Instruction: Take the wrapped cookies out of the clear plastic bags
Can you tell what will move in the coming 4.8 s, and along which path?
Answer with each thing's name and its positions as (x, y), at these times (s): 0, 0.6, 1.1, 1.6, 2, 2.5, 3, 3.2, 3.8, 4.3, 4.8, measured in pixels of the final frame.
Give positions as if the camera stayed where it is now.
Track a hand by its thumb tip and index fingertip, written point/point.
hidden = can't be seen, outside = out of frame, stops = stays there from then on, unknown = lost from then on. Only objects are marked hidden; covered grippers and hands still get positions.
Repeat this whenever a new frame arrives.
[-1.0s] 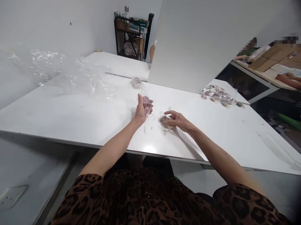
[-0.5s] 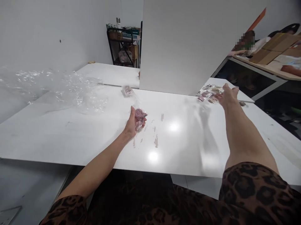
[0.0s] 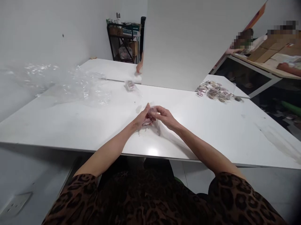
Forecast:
pink wrapped cookies: (151, 115) (143, 115) (155, 120) hidden hidden hidden hidden hidden hidden hidden hidden
clear plastic bag: (130, 86) (130, 86) (130, 86) (130, 86) (130, 86) (130, 86) (141, 93) (149, 105) (156, 113) (160, 124) (154, 120)
right hand: (152, 112)/(151, 111) (141, 114)/(143, 115) (155, 116)/(157, 113) unknown

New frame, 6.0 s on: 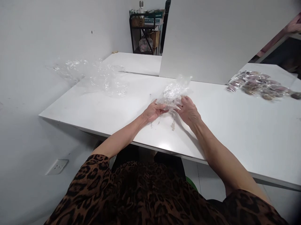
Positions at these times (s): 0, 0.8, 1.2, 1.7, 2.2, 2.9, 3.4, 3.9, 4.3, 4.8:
clear plastic bag: (173, 95) (177, 101) (166, 94) (161, 95) (182, 92) (174, 100) (168, 106) (165, 109) (167, 107) (160, 95)
left hand: (166, 105)/(165, 99) (174, 106)/(174, 104) (148, 90)/(152, 90) (151, 89)/(159, 82) (165, 85)/(173, 90) (157, 94)/(160, 98) (160, 81)/(161, 92) (162, 64)/(178, 69) (166, 59)/(182, 65) (158, 31)/(179, 37)
right hand: (179, 98)/(178, 96) (177, 103)/(170, 100) (168, 111)/(166, 109) (163, 114)/(162, 105) (172, 103)/(177, 101) (182, 101)/(181, 102) (175, 104)/(174, 100) (176, 108)/(175, 101) (173, 110)/(172, 96) (179, 104)/(181, 100)

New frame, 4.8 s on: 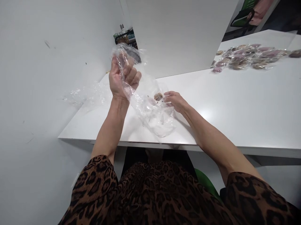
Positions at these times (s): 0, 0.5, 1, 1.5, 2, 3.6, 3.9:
clear plastic bag: (143, 97) (140, 97) (142, 79) (141, 72) (149, 76) (104, 82) (104, 82)
left hand: (115, 54)/(128, 53) (114, 58)/(129, 58) (115, 46)/(139, 43) (111, 37)/(134, 26) (104, 52)/(131, 51) (127, 81)/(125, 82) unknown
right hand: (163, 100)/(164, 96) (170, 94)/(173, 91) (168, 86)/(169, 83) (175, 79)/(176, 81) (193, 68)/(192, 68) (169, 90)/(168, 90) (166, 90)/(167, 90)

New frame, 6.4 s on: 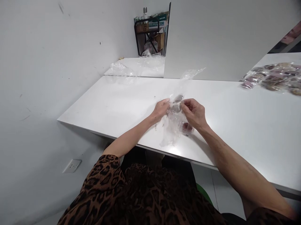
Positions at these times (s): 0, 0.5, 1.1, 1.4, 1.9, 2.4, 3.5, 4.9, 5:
clear plastic bag: (175, 114) (172, 109) (172, 102) (173, 85) (173, 47) (175, 65) (166, 103) (109, 93) (109, 93)
left hand: (174, 103)/(173, 101) (169, 94)/(170, 94) (163, 79)/(173, 74) (165, 61)/(180, 55) (150, 13)/outside (156, 18)/outside (140, 94)/(140, 79) (137, 83)/(137, 83) (152, 96)/(151, 96)
right hand: (178, 104)/(181, 106) (182, 100)/(182, 96) (190, 92)/(183, 97) (181, 103)/(181, 99) (187, 97)/(188, 96) (204, 91)/(193, 87) (209, 90)/(219, 79) (190, 105)/(197, 103) (188, 110)/(195, 108)

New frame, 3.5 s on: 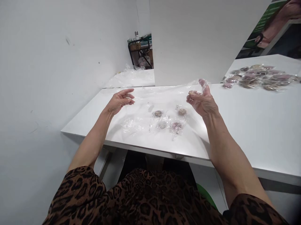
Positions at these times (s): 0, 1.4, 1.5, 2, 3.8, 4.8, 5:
tan wrapped cookie: (182, 112) (182, 112) (181, 111) (181, 104) hidden hidden hidden
clear plastic bag: (158, 108) (107, 105) stops
pale wrapped cookie: (162, 125) (162, 125) (162, 125) (162, 125) (163, 122) (187, 110) (194, 116)
left hand: (132, 101)/(133, 89) (132, 92)/(132, 93) (145, 102)/(145, 102) (160, 114)/(160, 109) (167, 122)/(165, 122) (158, 106)/(166, 104) (158, 106)/(165, 105)
right hand: (188, 92)/(195, 84) (179, 107)/(185, 105) (178, 112)/(184, 109) (177, 107)/(183, 108) (219, 81)/(224, 82) (180, 113)/(183, 110) (193, 118)/(193, 117)

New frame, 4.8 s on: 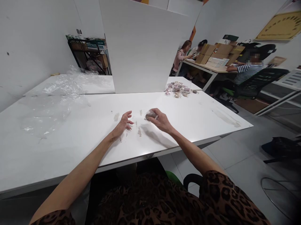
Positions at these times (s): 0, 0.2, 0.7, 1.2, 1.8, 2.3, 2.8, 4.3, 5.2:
pale wrapped cookie: (150, 115) (155, 119) (163, 116) (174, 101) hidden hidden hidden hidden hidden
clear plastic bag with cookies: hidden hidden (108, 95) (108, 95) (108, 95) (108, 96) (118, 117) (128, 121) (130, 125)
left hand: (126, 115)/(132, 112) (126, 115)/(131, 113) (128, 116)/(131, 113) (127, 114)/(129, 113) (126, 112)/(133, 118) (119, 109)/(125, 114) unknown
right hand: (147, 119)/(148, 116) (155, 121)/(155, 120) (162, 118)/(163, 118) (172, 100)/(173, 100) (129, 103)/(131, 104) (112, 101)/(111, 98) (126, 116)/(124, 111) (133, 116)/(136, 113) (130, 116)/(131, 108)

